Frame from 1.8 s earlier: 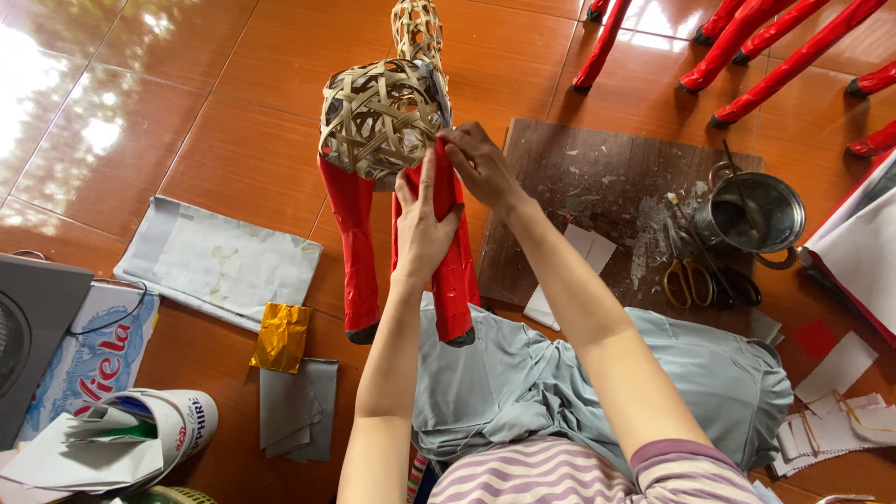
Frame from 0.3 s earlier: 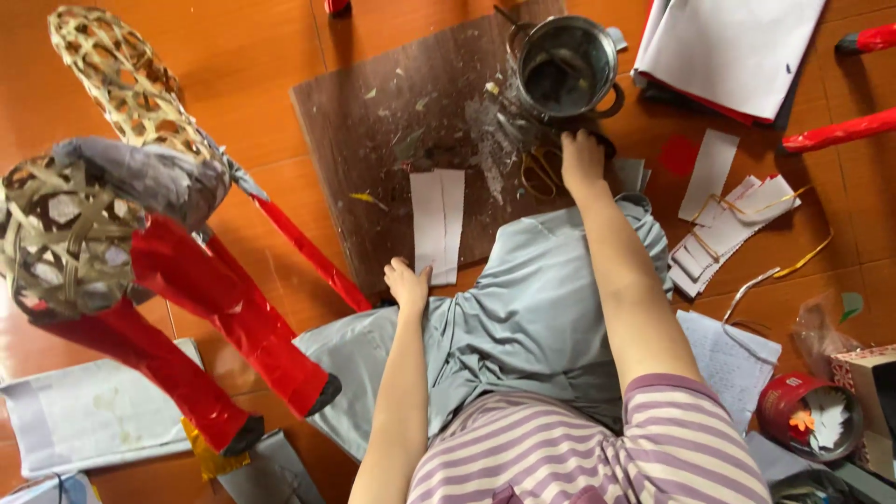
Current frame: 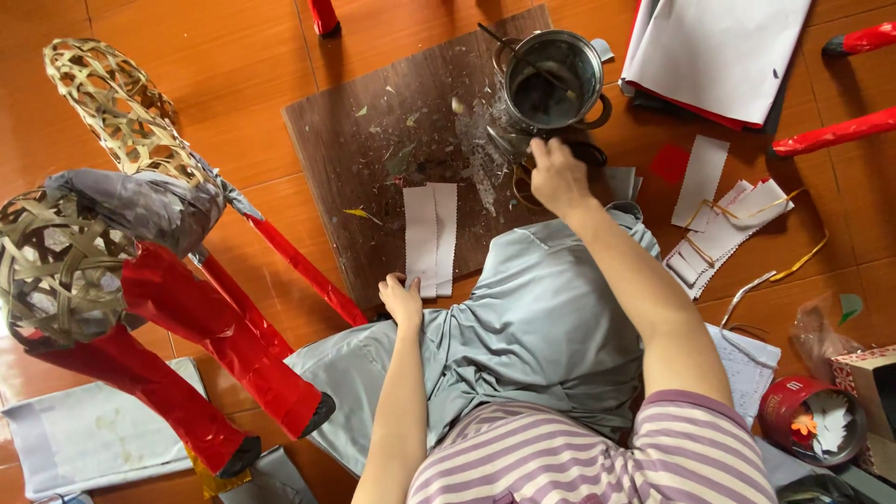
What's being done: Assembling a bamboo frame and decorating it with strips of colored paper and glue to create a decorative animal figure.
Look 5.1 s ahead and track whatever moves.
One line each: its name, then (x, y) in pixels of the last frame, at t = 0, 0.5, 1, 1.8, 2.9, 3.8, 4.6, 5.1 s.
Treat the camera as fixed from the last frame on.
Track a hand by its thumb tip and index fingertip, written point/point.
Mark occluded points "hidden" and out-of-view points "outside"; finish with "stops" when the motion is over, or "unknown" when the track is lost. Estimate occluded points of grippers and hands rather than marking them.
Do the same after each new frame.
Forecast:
white paper strip: (420, 239) (421, 247) (402, 256) (408, 262) (406, 264) (377, 268) (120, 307) (61, 291)
thin wooden glue brush: (507, 146) (555, 95) (474, 198) (458, 331) (414, 239) hidden hidden hidden
left hand: (419, 278)/(401, 275) (413, 281)/(406, 283) (419, 286)/(419, 271) (433, 292)/(439, 286) (430, 293)/(439, 285) (392, 259)/(383, 247) (175, 257)/(166, 247) (120, 246)/(154, 247)
right hand: (544, 162)/(539, 141) (577, 133)/(576, 134) (517, 231)/(508, 232) (492, 343)/(488, 337) (442, 272)/(430, 251) (435, 215)/(426, 228) (158, 201)/(161, 206) (138, 220)/(142, 222)

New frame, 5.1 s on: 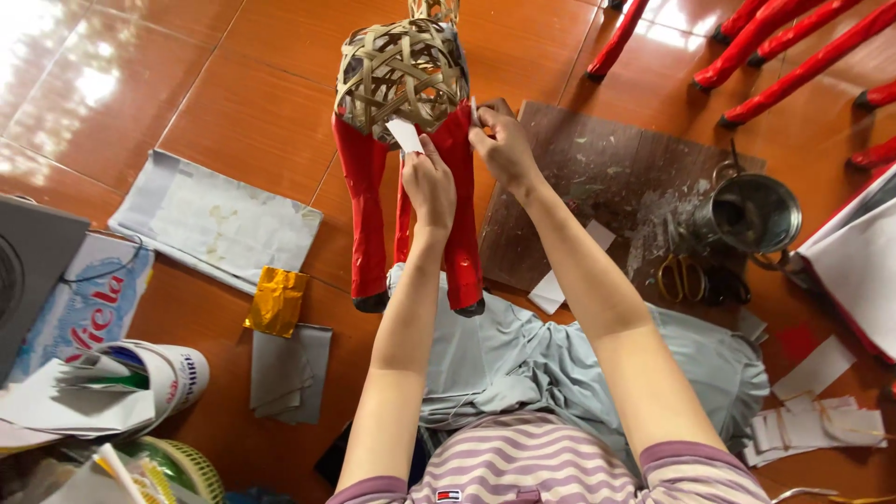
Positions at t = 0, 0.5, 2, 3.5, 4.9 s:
metal glue pot: (750, 214) (750, 214) (750, 214) (750, 214) (737, 249)
left hand: (425, 136)/(428, 153) (426, 141)/(400, 123) (469, 159)/(449, 113) (487, 252)/(440, 214) (538, 323)/(526, 304)
right hand: (474, 129)/(469, 132) (470, 132)/(475, 140) (456, 146)/(471, 151) (438, 111)/(467, 60) (753, 288)/(756, 283)

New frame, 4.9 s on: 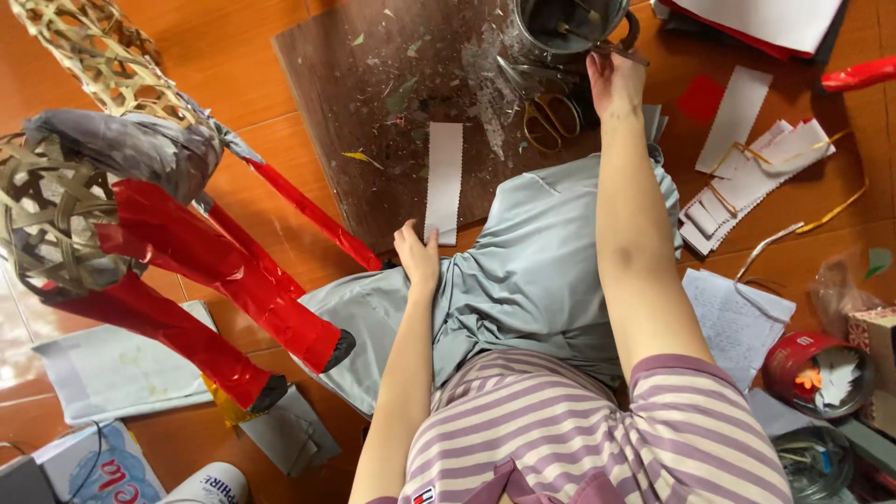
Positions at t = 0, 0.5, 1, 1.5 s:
white paper strip: (444, 182) (444, 182) (430, 185) (406, 200)
metal glue pot: (568, 17) (524, 28) (514, 83) (514, 83)
right hand: (612, 42)/(613, 33) (566, 69)/(561, 64) (582, 73)/(590, 60) (576, 102)/(575, 102)

